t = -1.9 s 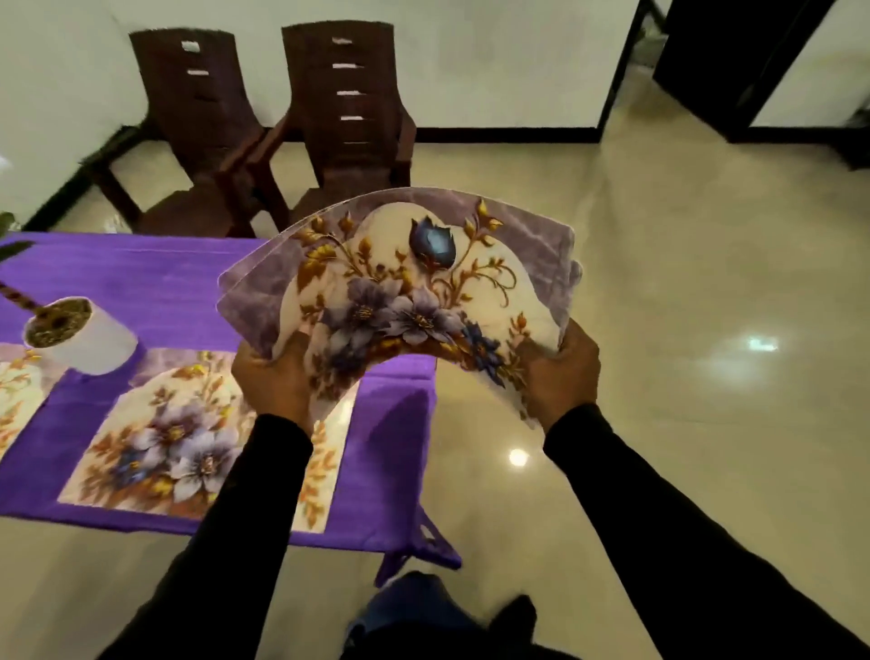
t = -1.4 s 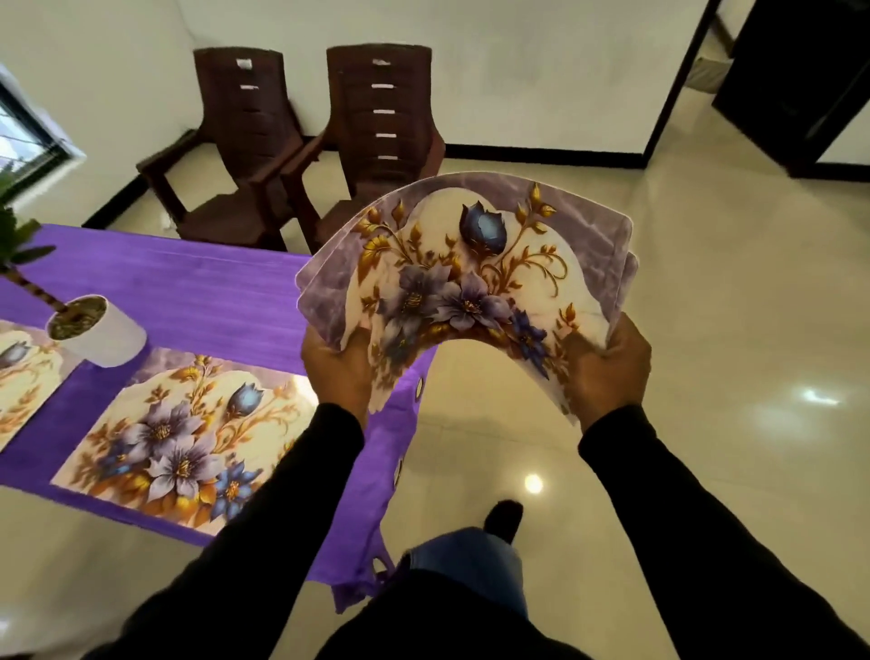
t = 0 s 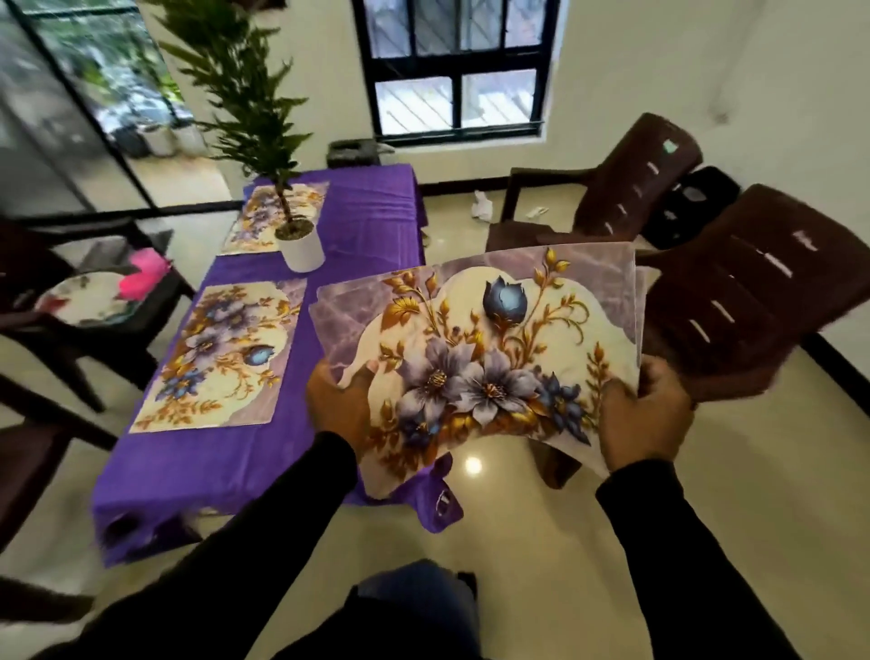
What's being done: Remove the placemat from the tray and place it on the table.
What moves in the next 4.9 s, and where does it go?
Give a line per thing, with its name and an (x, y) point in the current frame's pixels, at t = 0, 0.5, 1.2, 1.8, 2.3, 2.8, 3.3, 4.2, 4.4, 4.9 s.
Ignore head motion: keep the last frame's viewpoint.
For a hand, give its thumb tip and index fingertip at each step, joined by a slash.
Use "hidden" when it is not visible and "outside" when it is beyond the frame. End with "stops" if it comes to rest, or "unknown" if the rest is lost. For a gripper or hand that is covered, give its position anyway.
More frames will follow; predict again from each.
floral placemat: (478, 357) (434, 331) (365, 340) (368, 348) (363, 343) stops
floral placemat: (484, 362) (438, 332) (368, 338) (369, 343) (362, 340) stops
left hand: (369, 358)/(349, 363) (344, 375)/(335, 377) (329, 409)/(314, 421) (335, 421)/(326, 431) (335, 419)/(324, 428) (337, 418)/(326, 429) (338, 415)/(326, 428) (340, 410)/(324, 424) stops
right hand: (617, 382)/(621, 362) (517, 268)/(509, 244) (374, 269)/(359, 263) (365, 280)/(352, 277) (360, 287)/(355, 283) (361, 282)/(351, 285) (360, 281)/(344, 285) stops

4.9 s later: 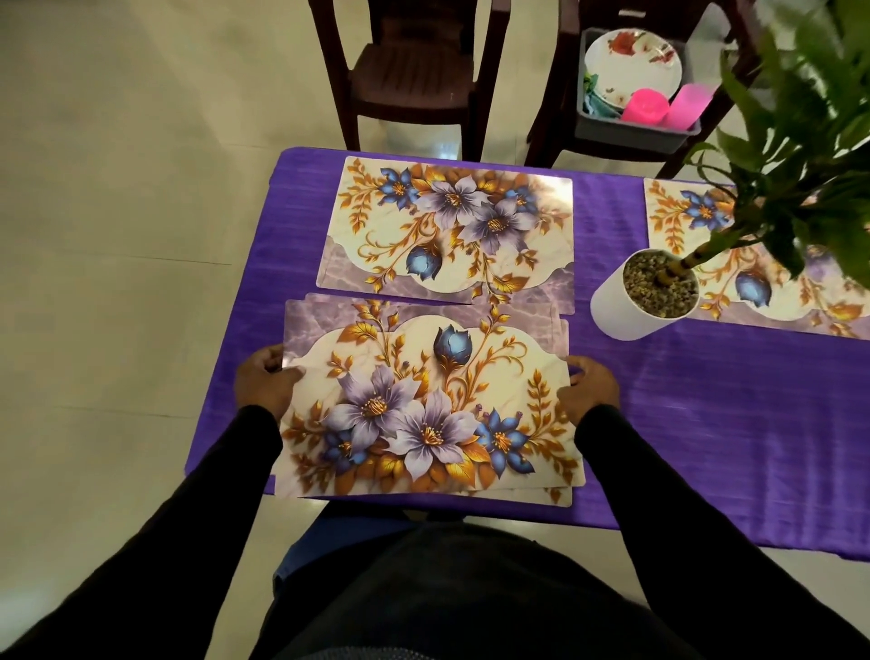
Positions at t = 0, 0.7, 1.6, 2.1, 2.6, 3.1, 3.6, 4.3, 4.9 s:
floral placemat: (427, 399) (429, 401) (444, 400) (435, 399) (436, 404) (437, 404) (435, 402) (435, 400) (445, 400)
left hand: (303, 374)/(291, 354) (304, 372)/(295, 353) (321, 359)/(305, 348) (347, 287)/(316, 273) (367, 282)/(331, 277) (367, 281)/(336, 272) (364, 281)/(332, 266) (359, 356)/(312, 335) (345, 344)/(296, 330)
right hand: (563, 390)/(563, 365) (563, 394)/(566, 370) (569, 395)/(575, 376) (547, 337)/(559, 314) (517, 317)/(541, 292) (517, 313)/(546, 286) (521, 310)/(544, 288) (543, 381)/(567, 340) (570, 367)/(568, 348)

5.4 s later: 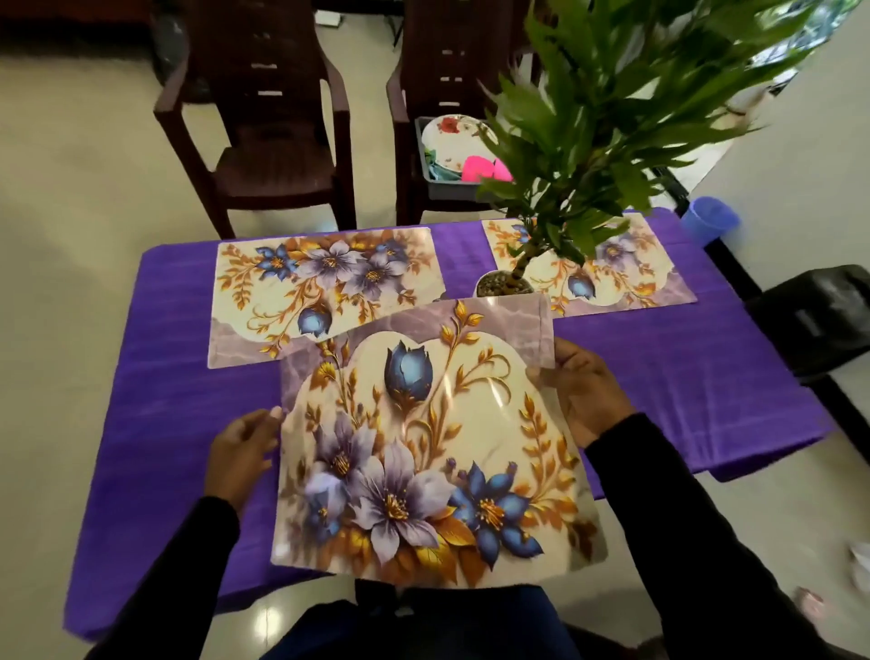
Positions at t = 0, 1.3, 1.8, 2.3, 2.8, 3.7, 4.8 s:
floral placemat: (424, 442) (458, 466) (334, 458) (318, 449) (340, 443) (354, 446) (529, 455)
floral placemat: hidden hidden (340, 466) (329, 454) (350, 447) hidden (307, 457)
left hand: (278, 409)/(283, 414) (317, 482)/(279, 474) (174, 466)/(160, 450) (170, 445)/(156, 440) (203, 438)/(187, 431) (206, 453)/(202, 438) (415, 449)/(411, 449)
right hand: (527, 376)/(514, 347) (552, 392)/(546, 384) (462, 400)/(455, 385) (444, 389)/(440, 375) (479, 384)/(468, 373) (456, 384)/(470, 381) (645, 410)/(636, 395)

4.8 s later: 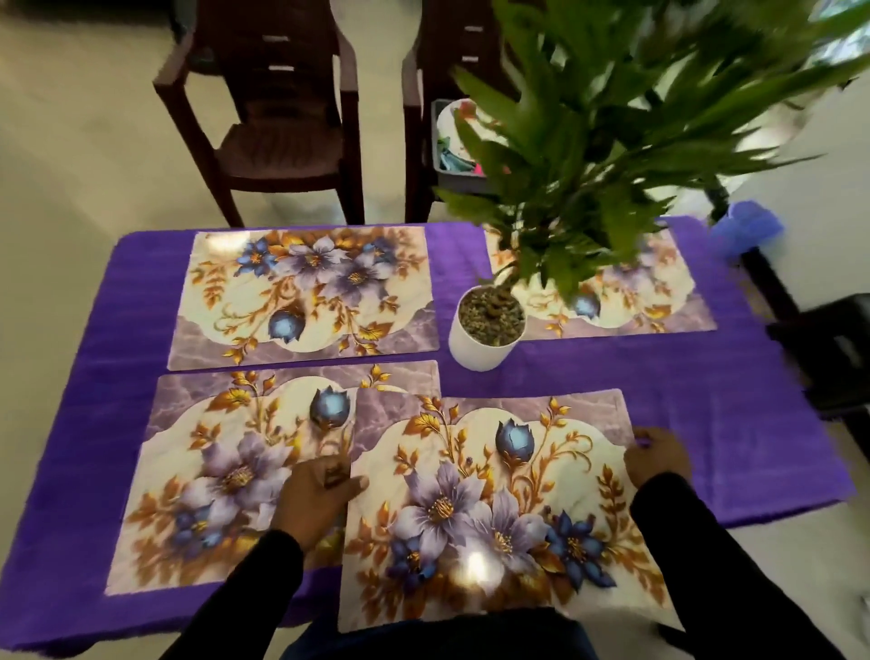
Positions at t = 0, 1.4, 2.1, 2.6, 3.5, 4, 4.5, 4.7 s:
floral placemat: (496, 501) (638, 434) (638, 426) stops
left hand: (368, 485)/(364, 484) (522, 423)/(514, 416) (541, 429)/(521, 409) (534, 429)/(510, 410) (547, 434)/(512, 415) (544, 435)/(512, 414) stops
right hand: (636, 459)/(629, 439) (742, 407)/(740, 391) (725, 395)/(730, 378) (723, 402)/(730, 378) stops

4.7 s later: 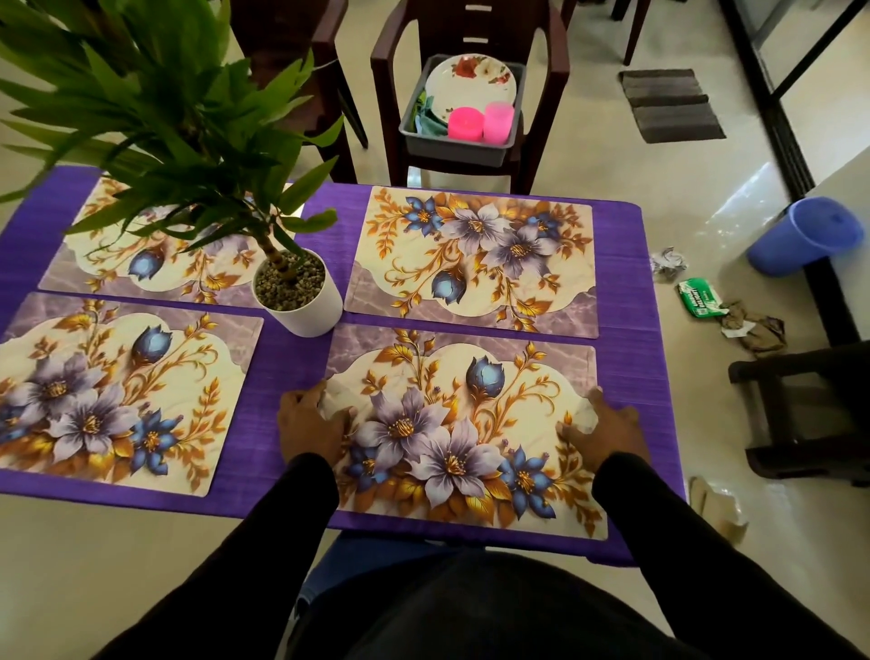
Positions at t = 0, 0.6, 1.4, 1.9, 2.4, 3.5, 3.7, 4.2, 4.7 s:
left hand: (344, 415)/(323, 389) (345, 415)/(322, 389) (383, 403)/(359, 377) (420, 325)/(409, 296) (414, 322)/(404, 299) (414, 319)/(392, 299) (422, 364)/(401, 342) (416, 395)/(398, 366) (532, 433)/(514, 391)
right hand: (558, 422)/(597, 392) (557, 421)/(594, 390) (572, 395)/(607, 371) (542, 338)/(566, 309) (534, 342)/(561, 312) (531, 339)/(550, 304) (512, 364)/(527, 327) (484, 398)/(499, 360) (575, 432)/(599, 395)

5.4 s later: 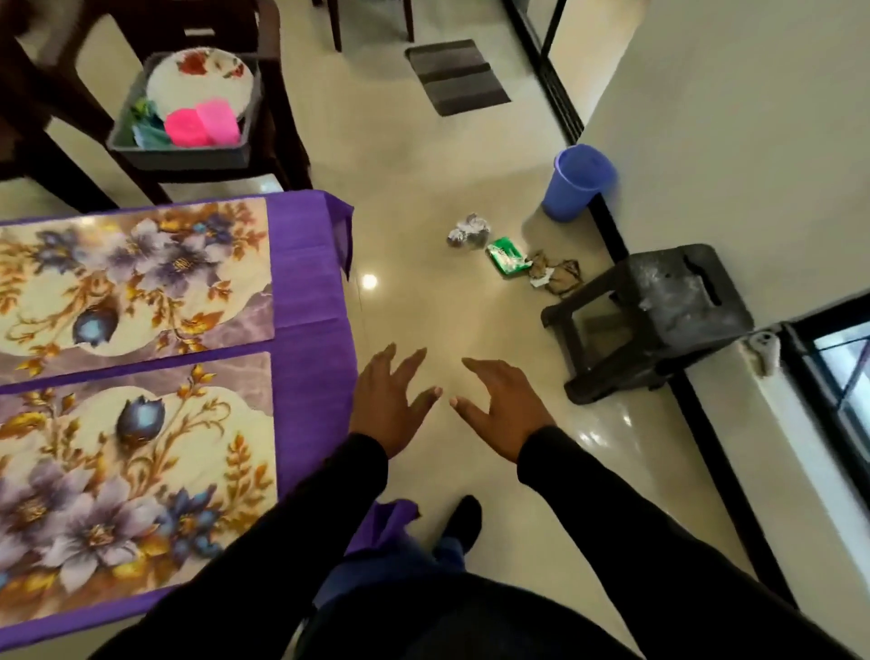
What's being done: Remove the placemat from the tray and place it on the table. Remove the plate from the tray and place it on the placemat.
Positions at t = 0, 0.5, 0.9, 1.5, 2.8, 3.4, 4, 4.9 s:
white plate with rose pattern: (200, 86) (200, 86) (200, 86) (200, 86) (197, 87) (193, 65) outside (106, 143)
left hand: (440, 388)/(419, 356) (429, 289)/(403, 270) (404, 128)/(381, 115) (307, 16)/(282, 15) (205, 104)/(214, 117) (191, 92)/(201, 108) (148, 9)/(140, 7) (145, 163)/(147, 188)
right hand: (456, 396)/(467, 357) (451, 267)/(455, 242) (413, 104)/(412, 89) outside (178, 58)/(161, 48) (145, 16)/(157, 24) outside outside

